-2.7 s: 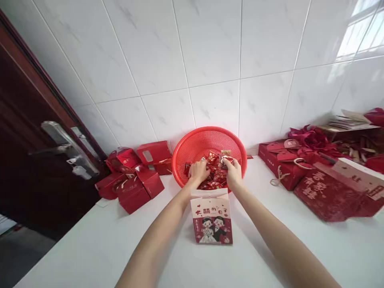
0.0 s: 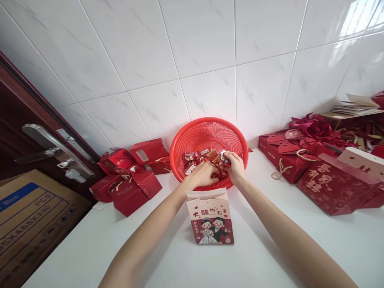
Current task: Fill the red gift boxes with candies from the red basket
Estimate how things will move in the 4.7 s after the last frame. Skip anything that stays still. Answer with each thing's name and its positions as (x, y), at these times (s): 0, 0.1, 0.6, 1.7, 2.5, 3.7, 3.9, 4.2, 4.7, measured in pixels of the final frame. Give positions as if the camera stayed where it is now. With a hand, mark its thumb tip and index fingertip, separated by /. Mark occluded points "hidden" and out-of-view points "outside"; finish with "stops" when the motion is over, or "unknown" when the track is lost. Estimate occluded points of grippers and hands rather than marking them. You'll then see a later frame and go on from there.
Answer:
gift box with cartoon wedding couple: (211, 218) (211, 218) (211, 218) (211, 218) (215, 218) (211, 230) (211, 231) (214, 224) (204, 204)
red plastic basket: (209, 154) (209, 154) (208, 154) (207, 175) stops
handful of small red wrapped candies: (224, 158) (225, 158) (224, 159) (214, 159) (209, 180) (210, 201) hidden hidden hidden
left hand: (215, 177)/(217, 178) (215, 179)/(217, 179) (214, 182)/(213, 182) (208, 157)/(204, 154) (210, 195)/(210, 197) (211, 222)/(216, 194) (212, 222)/(217, 195) (207, 222)/(213, 188) (189, 184)/(187, 169)
right hand: (223, 152)/(225, 154) (224, 153)/(225, 154) (223, 152)/(225, 154) (212, 154)/(216, 154) (212, 184)/(210, 179) (208, 201)/(210, 206) (206, 206)/(203, 208) (220, 197)/(212, 177) (216, 194)/(204, 183)

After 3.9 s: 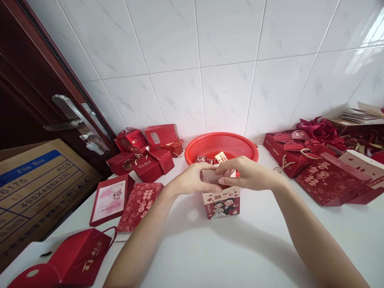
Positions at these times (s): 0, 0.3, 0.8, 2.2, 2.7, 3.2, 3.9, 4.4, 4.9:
gift box with cartoon wedding couple: (221, 200) (223, 195) (221, 174) hidden outside outside stops
red floral gift box with gold characters: (139, 208) (139, 208) (139, 208) (139, 208) (139, 208) (139, 208) (175, 212) (217, 208) (212, 215)
left hand: (223, 191)/(228, 173) (218, 192)/(224, 168) (207, 159)/(205, 148) (216, 168)/(215, 167) (215, 168)/(215, 168) (212, 169)/(215, 165) (190, 201)/(199, 181) (199, 190)/(192, 193) (197, 201)/(195, 196)
right hand: (220, 179)/(216, 180) (234, 172)/(226, 157) (232, 168)/(220, 160) unknown

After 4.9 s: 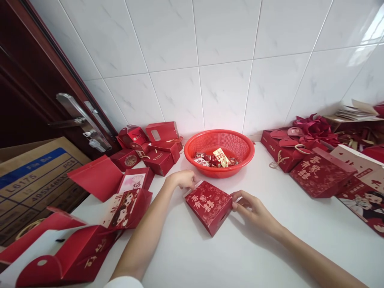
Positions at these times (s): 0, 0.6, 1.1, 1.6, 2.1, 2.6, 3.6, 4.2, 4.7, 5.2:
red floral gift box with gold characters: (209, 205) (208, 205) (217, 197) (218, 194) stops
gold snack packet with red candies: (221, 158) (221, 158) (221, 158) (221, 158) (224, 153) (227, 148) (221, 147) (226, 144) (229, 140) (239, 137)
left hand: (195, 194)/(193, 190) (205, 178)/(201, 183) (223, 182)/(221, 186) (214, 151)/(216, 159) (214, 175)/(222, 163) (217, 170)/(220, 166) (219, 143)/(218, 146) (226, 154)/(224, 155) (219, 160)/(223, 153) (221, 161)/(224, 160)
right hand: (231, 202)/(232, 205) (231, 216)/(235, 209) (234, 201)/(232, 190) (222, 149)/(222, 145) (226, 156)/(222, 155) (231, 143)/(231, 143) (219, 142)/(221, 143) (232, 131)/(231, 135) (225, 137)/(224, 142) (238, 135)/(238, 135)

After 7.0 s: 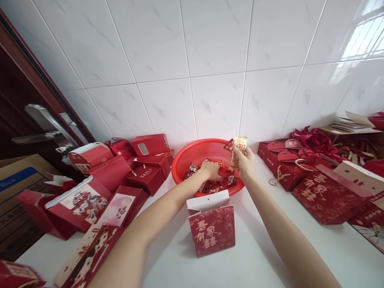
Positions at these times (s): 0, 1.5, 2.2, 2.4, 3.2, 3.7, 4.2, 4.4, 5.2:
red floral gift box with gold characters: (212, 226) (212, 226) (214, 225) (216, 221) (218, 219) (219, 218) (220, 220) (219, 220) (216, 204)
gold snack packet with red candies: (237, 152) (229, 148) (238, 155) (221, 167) (223, 182) (224, 168) (214, 207) hidden hidden
right hand: (235, 147)/(237, 149) (228, 144)/(226, 142) (231, 171)/(227, 158) (218, 184)/(215, 172) (219, 192)/(227, 198) (218, 179)/(216, 181) (213, 194)/(209, 192) (213, 208)/(216, 219) (227, 194)/(218, 183)

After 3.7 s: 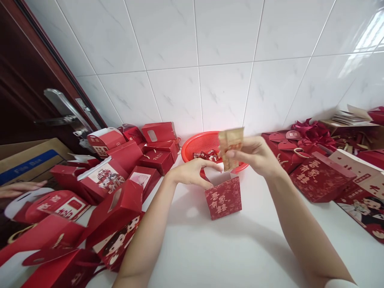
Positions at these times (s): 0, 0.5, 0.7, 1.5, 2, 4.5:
red floral gift box with gold characters: (223, 194) (223, 195) (223, 196) (220, 183) (223, 173) hidden
plain red gift box with oval window: (115, 210) (115, 210) (115, 210) (115, 210) (115, 210) (135, 223)
gold snack packet with red candies: (231, 148) (220, 182) hidden hidden hidden hidden
left hand: (212, 188)/(223, 172) (212, 187)/(224, 171) (212, 188)/(226, 172) (215, 166)/(222, 160) (213, 153)/(218, 152) (163, 188)/(158, 186)
right hand: (228, 152)/(226, 156) (222, 167)/(218, 167) (220, 180)/(223, 188) (232, 170)/(224, 162) (232, 149)/(245, 158) (208, 201)/(207, 207)

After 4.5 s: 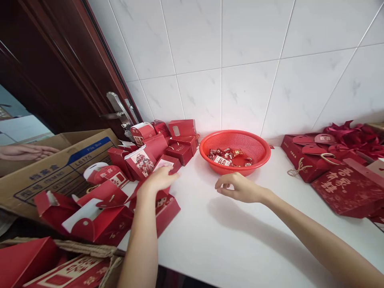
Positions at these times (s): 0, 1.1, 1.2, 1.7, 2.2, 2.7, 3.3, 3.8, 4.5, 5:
plain red gift box with oval window: (161, 194) (229, 212) (228, 205) (231, 190) (230, 195) stops
bunch of red and white wrapped candies: hidden hidden hidden hidden (228, 148) (234, 143) (248, 139) stops
left hand: (183, 173)/(179, 171) (213, 181)/(215, 175) (215, 181)/(217, 177) (232, 172)/(227, 177) (227, 150)/(230, 159) (222, 159)/(225, 159) (230, 164)/(227, 160) (228, 165)/(233, 160) (232, 147)/(234, 142) (232, 149)/(234, 143)
right hand: (219, 189)/(218, 194) (224, 181)/(223, 175) (228, 177)/(228, 168) (248, 172)/(246, 168) (225, 151)/(225, 149) (225, 145)/(229, 144) (241, 139)/(245, 142) stops

